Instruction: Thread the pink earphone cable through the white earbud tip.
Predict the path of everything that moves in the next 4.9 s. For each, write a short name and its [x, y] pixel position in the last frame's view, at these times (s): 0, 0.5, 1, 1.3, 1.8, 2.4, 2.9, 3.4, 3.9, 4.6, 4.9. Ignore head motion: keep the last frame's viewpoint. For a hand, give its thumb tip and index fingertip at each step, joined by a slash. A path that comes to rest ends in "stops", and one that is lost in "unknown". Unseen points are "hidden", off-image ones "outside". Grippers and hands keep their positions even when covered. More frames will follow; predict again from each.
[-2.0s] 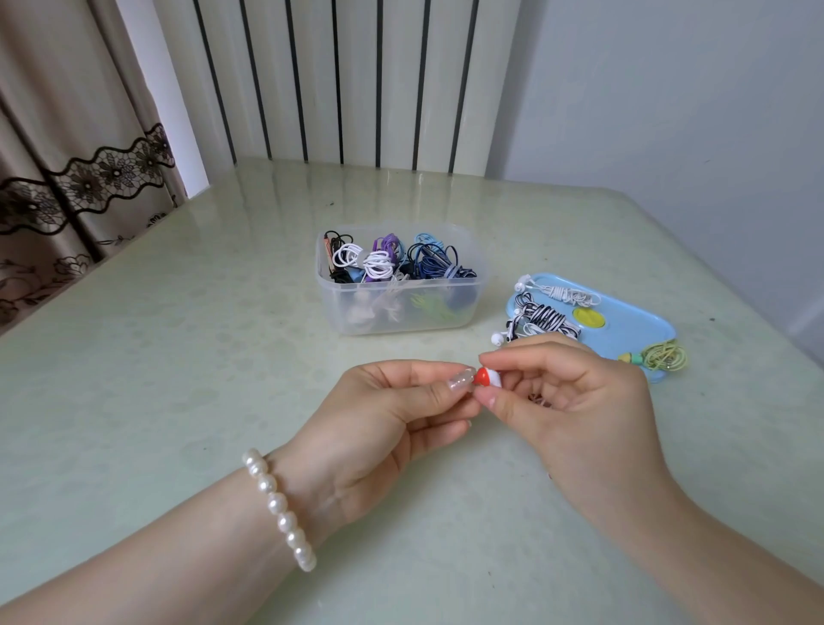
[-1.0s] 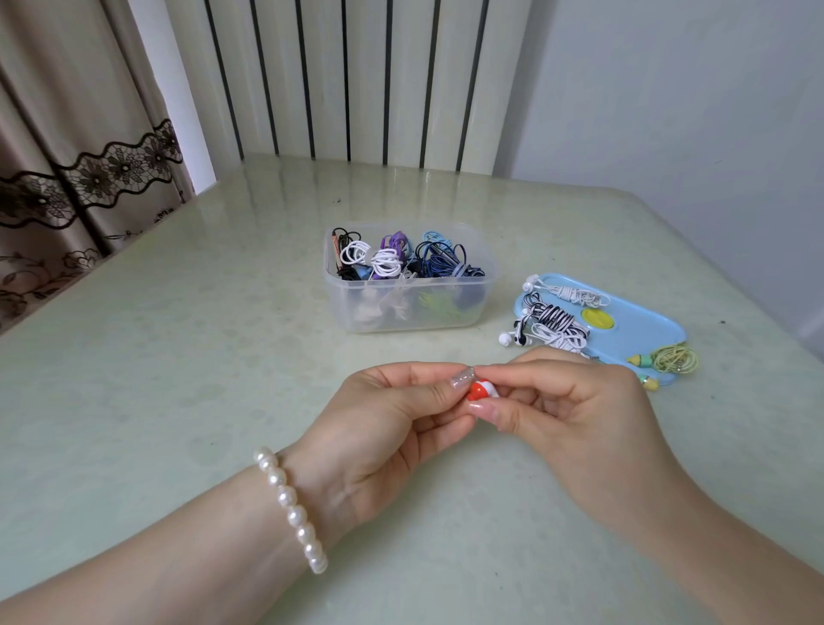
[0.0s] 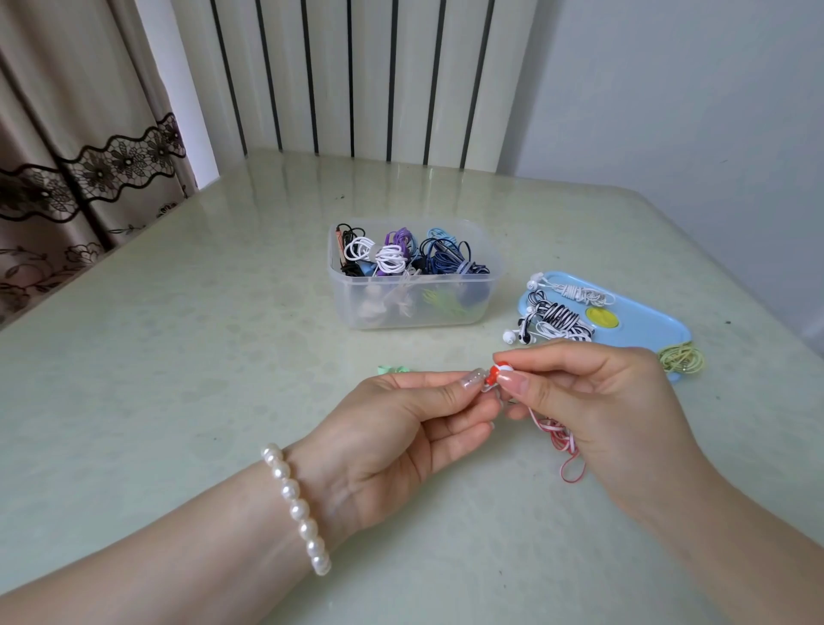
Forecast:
pink earphones: [551, 425] [553, 427] [533, 412] [501, 368] [524, 396] [558, 418] [560, 439] [571, 419] [567, 423] [372, 201] [351, 250]
white earbud tip: [488, 384] [491, 383] [488, 380] [486, 369] [493, 369] [500, 358] hidden hidden hidden hidden hidden
left hand: [486, 397]/[505, 391] [488, 394]/[508, 397] [484, 396]/[507, 394] [480, 387]/[507, 378] [484, 386]/[509, 381] [483, 379]/[503, 373] [523, 402]/[494, 387] [456, 355]/[459, 352] [420, 345]/[425, 348] [372, 313]/[380, 314] [370, 320]/[380, 316]
right hand: [495, 379]/[490, 361] [500, 376]/[495, 363] [494, 380]/[490, 369] [496, 370]/[493, 321] [498, 376]/[484, 365] [506, 358]/[504, 353] [515, 385]/[487, 386] [532, 370]/[538, 344] [509, 413]/[509, 397] [356, 187]/[370, 163] [343, 232]/[360, 223]

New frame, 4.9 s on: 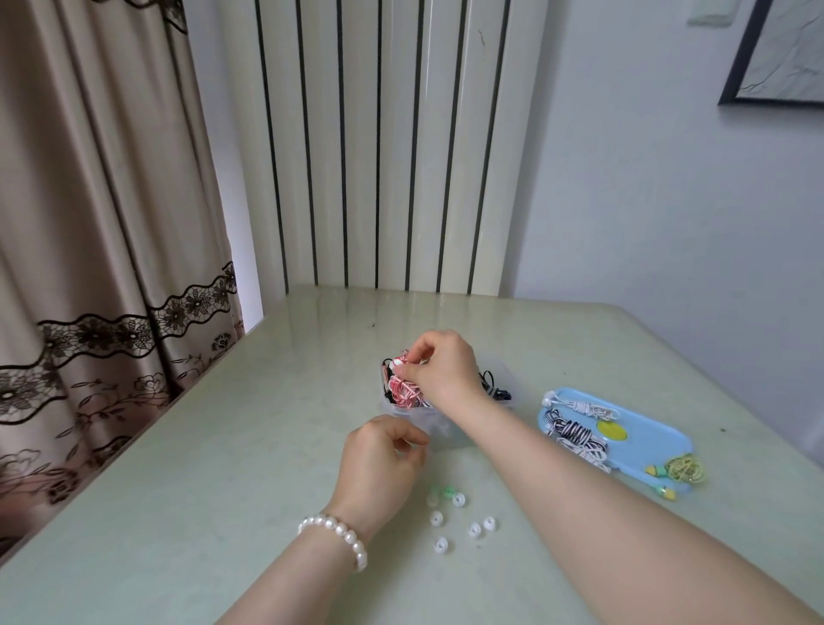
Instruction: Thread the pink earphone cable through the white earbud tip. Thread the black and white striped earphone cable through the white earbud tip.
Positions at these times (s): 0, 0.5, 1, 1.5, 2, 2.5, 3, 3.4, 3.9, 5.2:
black and white striped earphones: [572, 432] [572, 432] [574, 440] [576, 385] [563, 463] [559, 506] [560, 534] [587, 510] [571, 516] [563, 515]
white earbud tip: [491, 523] [491, 523] [491, 523] [491, 523] [491, 523] [491, 523] [491, 523] [491, 523] hidden [510, 482]
left hand: [419, 443]/[428, 440] [421, 450]/[433, 446] [464, 472]/[475, 473] [468, 452]/[475, 442] [511, 473]/[536, 465] [514, 496]/[517, 492] [520, 487]/[512, 509] [442, 461]/[444, 469] [499, 517]/[499, 503] [515, 492]/[523, 488]
right hand: [392, 368]/[407, 362] [416, 389]/[408, 402] [564, 424]/[591, 435] [555, 382]/[564, 379] [551, 466]/[532, 427] [546, 515]/[529, 497] [526, 526]/[509, 518] [531, 463]/[534, 482] [521, 480]/[514, 480] [515, 473]/[516, 474]

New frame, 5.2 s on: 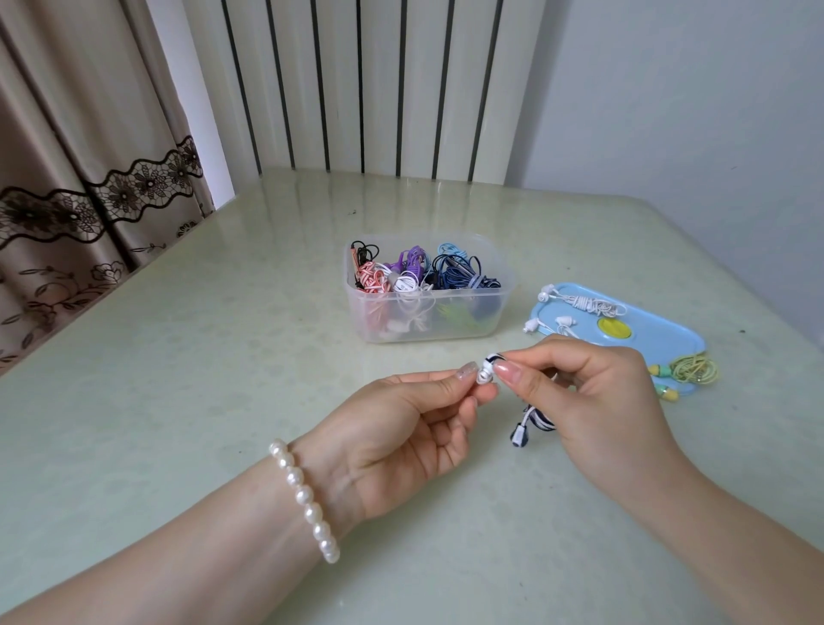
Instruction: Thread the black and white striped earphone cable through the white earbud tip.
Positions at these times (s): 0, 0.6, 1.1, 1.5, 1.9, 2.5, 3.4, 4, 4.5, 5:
black and white striped earphones: [541, 414] [544, 400] [535, 403] [483, 377] [483, 381] [501, 432] [511, 418] [510, 439] [491, 435] [477, 432]
white earbud tip: [483, 376] [473, 376] hidden hidden hidden [480, 370] [495, 355] [494, 369] [491, 356] [525, 327]
left hand: [487, 387]/[498, 383] [487, 398]/[498, 389] [488, 383]/[492, 381] [490, 390]/[493, 392] [488, 397]/[492, 395] [485, 393]/[496, 386] [489, 372]/[499, 372] [493, 386]/[489, 387] [471, 347]/[487, 368] [488, 361]/[488, 359]
right hand: [490, 366]/[489, 366] [486, 375]/[474, 388] [497, 369]/[490, 373] [499, 363]/[494, 370] [498, 363]/[493, 368] [490, 385]/[473, 368] [516, 358]/[485, 360] [508, 373]/[485, 387] [502, 365]/[475, 372] [494, 374]/[472, 376]

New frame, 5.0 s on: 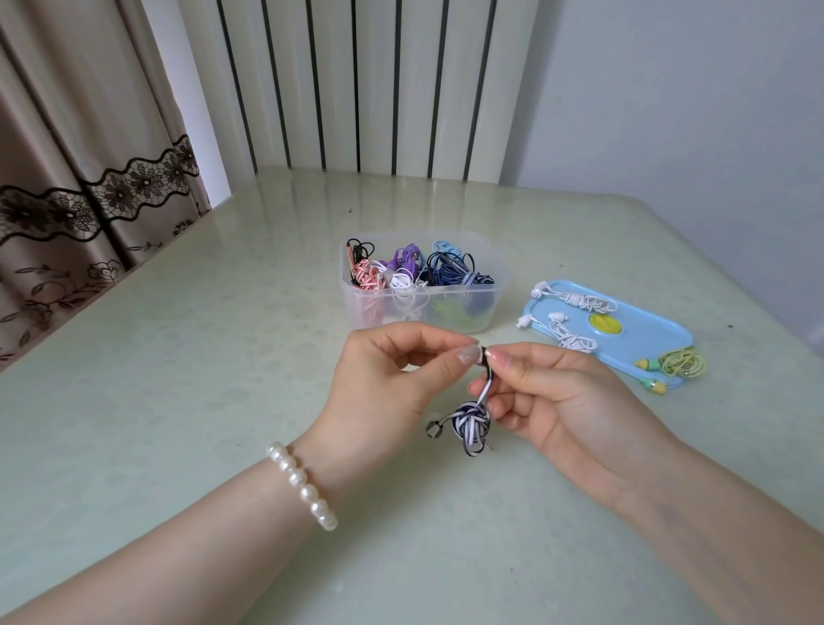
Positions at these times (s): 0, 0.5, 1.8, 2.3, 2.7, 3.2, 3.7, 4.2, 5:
black and white striped earphones: [470, 423] [527, 372] [492, 431] [560, 406] [545, 419] [514, 414] [513, 419] [515, 424] [495, 414]
white earbud tip: [515, 320] [547, 292] hidden [533, 432] hidden hidden hidden hidden hidden
left hand: [480, 354]/[481, 352] [495, 430]/[495, 399] [465, 357]/[493, 376] [453, 422]/[453, 394] [462, 392]/[460, 378] [459, 374]/[468, 362] [466, 377]/[476, 372] [466, 385]/[469, 371] [470, 382]/[463, 360]
right hand: [486, 366]/[465, 369] [555, 304]/[539, 295] [472, 374]/[458, 349] [507, 343]/[501, 324] [485, 376]/[481, 364] [489, 363]/[476, 344] [481, 364]/[475, 356] [482, 366]/[475, 361] [496, 366]/[470, 351]

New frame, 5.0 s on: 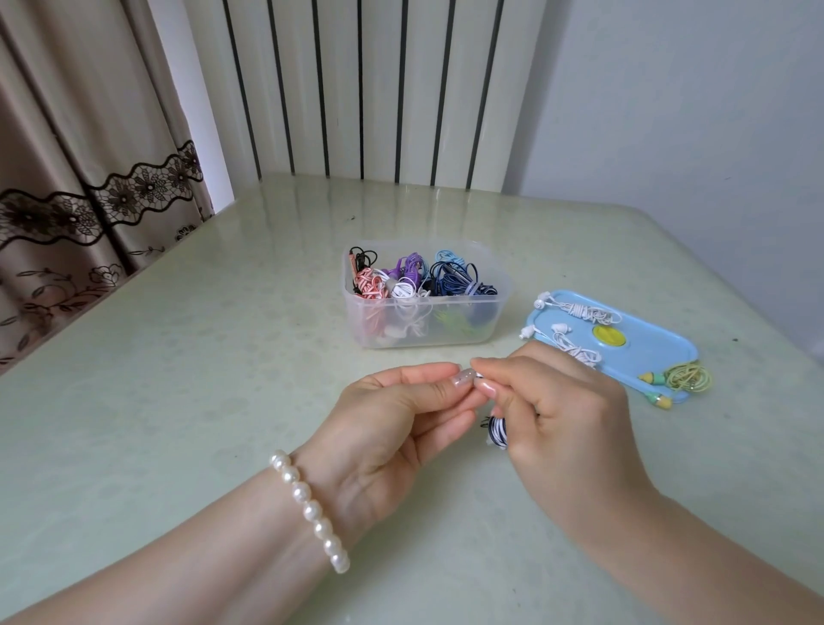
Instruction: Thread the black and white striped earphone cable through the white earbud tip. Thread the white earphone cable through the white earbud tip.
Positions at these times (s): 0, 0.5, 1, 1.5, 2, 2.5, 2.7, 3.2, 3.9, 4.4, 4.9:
black and white striped earphones: [498, 429] [509, 432] [525, 449] [491, 424] [494, 297] [439, 261] [450, 279] [453, 294] stops
white earphones: [574, 349] [574, 349] [574, 349] [574, 349] [574, 349] [574, 349] [574, 349] [574, 349] [584, 369] [524, 411] [531, 434]
white earbud tip: [480, 375] [482, 364] [490, 363] [487, 351] [503, 215] [436, 201] [434, 236] [427, 292] stops
left hand: [474, 396]/[466, 373] [469, 380]/[476, 365] [482, 379]/[486, 377] [480, 360]/[492, 350] [422, 314]/[436, 330] [417, 349]/[417, 362] [417, 354]/[418, 367] [421, 373]/[428, 378] [414, 371]/[418, 373] [439, 359]/[456, 360] [422, 368]/[436, 359]
right hand: [499, 379]/[473, 363] [488, 367]/[482, 354] [504, 377]/[469, 369] [498, 365]/[469, 356] [505, 240]/[501, 230] [444, 212]/[442, 208] [436, 241]/[442, 239] [487, 238]/[484, 230] [571, 341]/[575, 357] [502, 390]/[509, 364] [469, 389]/[465, 384]

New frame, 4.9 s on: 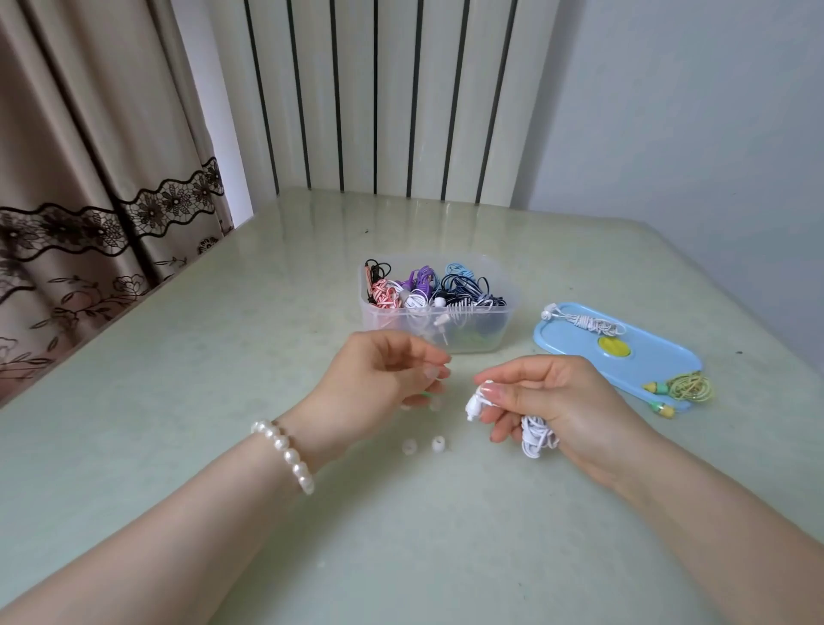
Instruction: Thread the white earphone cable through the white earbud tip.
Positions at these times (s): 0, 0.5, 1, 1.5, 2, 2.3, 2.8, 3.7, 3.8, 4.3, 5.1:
white earphones: [534, 433] [542, 436] [544, 423] [547, 410] [539, 415] [542, 419] [541, 417] [552, 408] [555, 408] [551, 432] [526, 427]
white earbud tip: [435, 403] [451, 396] [469, 387] [477, 384] [474, 393] [475, 394] [479, 394] [524, 356] [525, 363] [528, 377] [510, 372]
white earbud tip: [439, 443] [439, 443] [439, 443] [439, 443] [439, 443] [439, 443] [439, 443] [439, 443] [439, 443] [439, 443] [477, 399]
left hand: [433, 374]/[446, 365] [437, 399]/[450, 383] [459, 385]/[463, 381] [471, 403]/[481, 389] [484, 414]/[480, 402] [484, 419]/[476, 399] [476, 418]/[475, 398] [441, 388]/[447, 373] [448, 397]/[454, 382] [459, 443]/[462, 412] [484, 407]/[474, 402]
right hand: [477, 394]/[473, 389] [488, 389]/[479, 393] [508, 384]/[487, 382] [504, 377]/[492, 369] [493, 389]/[481, 383] [490, 382]/[487, 385] [485, 386]/[486, 387] [534, 340]/[527, 356] [520, 346]/[534, 367] [504, 421]/[483, 382] [520, 364]/[483, 383]

